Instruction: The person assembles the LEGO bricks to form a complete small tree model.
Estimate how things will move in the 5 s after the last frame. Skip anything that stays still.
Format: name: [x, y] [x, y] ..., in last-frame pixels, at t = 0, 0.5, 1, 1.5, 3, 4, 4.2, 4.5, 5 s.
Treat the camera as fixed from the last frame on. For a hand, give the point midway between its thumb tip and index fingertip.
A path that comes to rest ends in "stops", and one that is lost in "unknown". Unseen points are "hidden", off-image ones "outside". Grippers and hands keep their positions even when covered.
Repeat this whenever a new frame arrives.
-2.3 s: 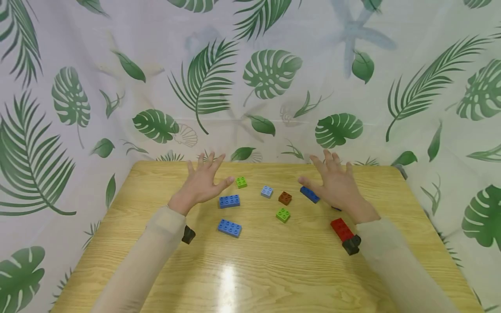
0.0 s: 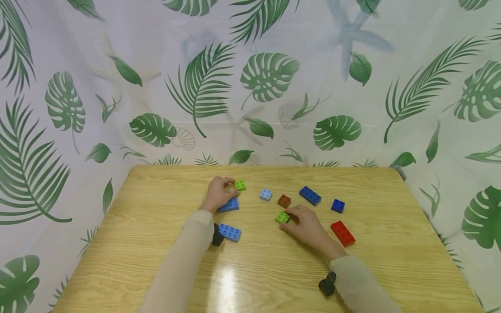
lime green square brick: [283, 217] [278, 227] [274, 234] stops
lime green square brick: [240, 185] [241, 186] [242, 187] [247, 189] [271, 227] [274, 229] stops
left hand: [246, 184] [247, 185] [248, 185] [252, 189] [274, 222] [277, 225] stops
right hand: [287, 213] [282, 222] [280, 228] stops

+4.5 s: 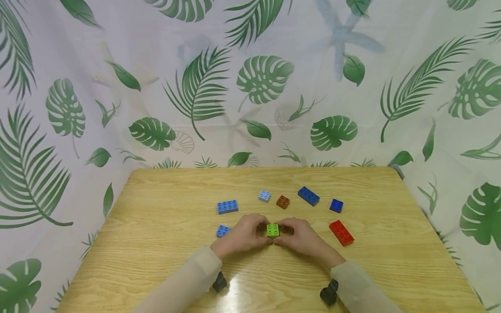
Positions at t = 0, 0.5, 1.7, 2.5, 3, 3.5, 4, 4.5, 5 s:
lime green square brick: [272, 230] [273, 230] [273, 231] [273, 231] [273, 230] [273, 230] [276, 235] stops
brown square brick: [283, 202] [283, 202] [283, 202] [283, 201] [284, 201] [281, 208] [281, 223] [278, 229] [278, 231]
right hand: [278, 227] [278, 226] [291, 200] [289, 198] [289, 197] [287, 204] [287, 219] [284, 225] [283, 226]

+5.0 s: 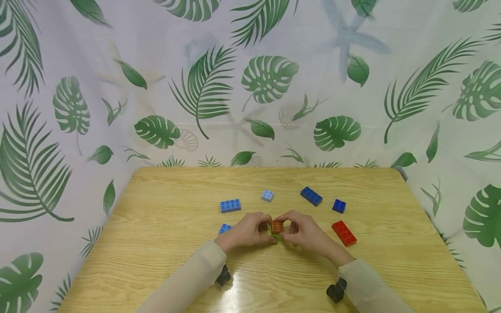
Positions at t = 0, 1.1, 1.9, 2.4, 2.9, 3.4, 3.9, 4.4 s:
light blue long brick: [225, 229] [225, 229] [225, 229] [225, 229] [231, 229] [234, 222] [246, 219] [260, 218]
left hand: [280, 229] [279, 229] [260, 219] [246, 226] [245, 227] [249, 220] [260, 216] [274, 216]

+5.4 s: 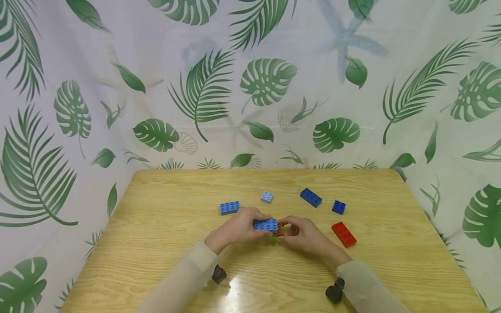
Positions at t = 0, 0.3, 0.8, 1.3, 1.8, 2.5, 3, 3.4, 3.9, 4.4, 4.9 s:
red long brick: [344, 234] [344, 234] [344, 234] [344, 234] [344, 234] [343, 232] [343, 230] [344, 233] [344, 232] [324, 221] [304, 220]
right hand: [283, 225] [283, 225] [284, 225] [283, 225] [284, 225] [309, 213] [334, 217] [340, 226] [341, 226] [324, 216] [305, 214]

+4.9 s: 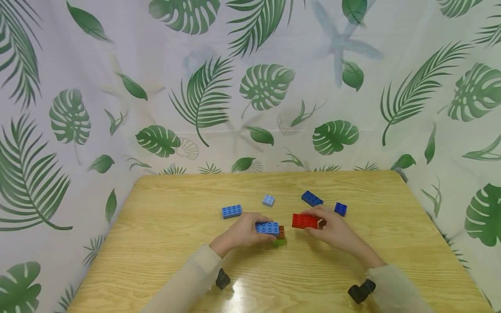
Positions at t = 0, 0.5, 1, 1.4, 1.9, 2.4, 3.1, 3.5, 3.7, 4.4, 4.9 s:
red long brick: [305, 222] [295, 225] [291, 225] stops
left hand: [281, 225] [281, 226] [281, 226] [281, 225] [281, 225] [281, 225] [281, 225] [260, 201] [246, 200] [240, 207] [241, 208]
right hand: [306, 217] [296, 219] [292, 219] stops

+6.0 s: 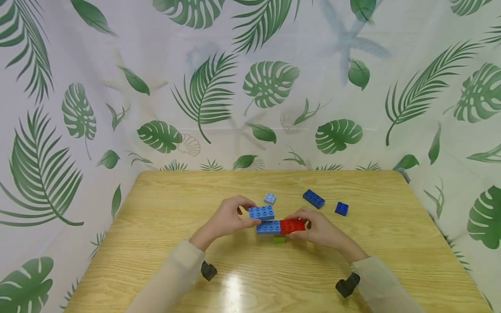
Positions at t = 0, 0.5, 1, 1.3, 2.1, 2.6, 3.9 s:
light blue long brick: [261, 213] [269, 219] [273, 222] stops
left hand: [266, 211] [273, 217] [277, 219] [278, 219] [277, 221] [277, 221] [281, 218]

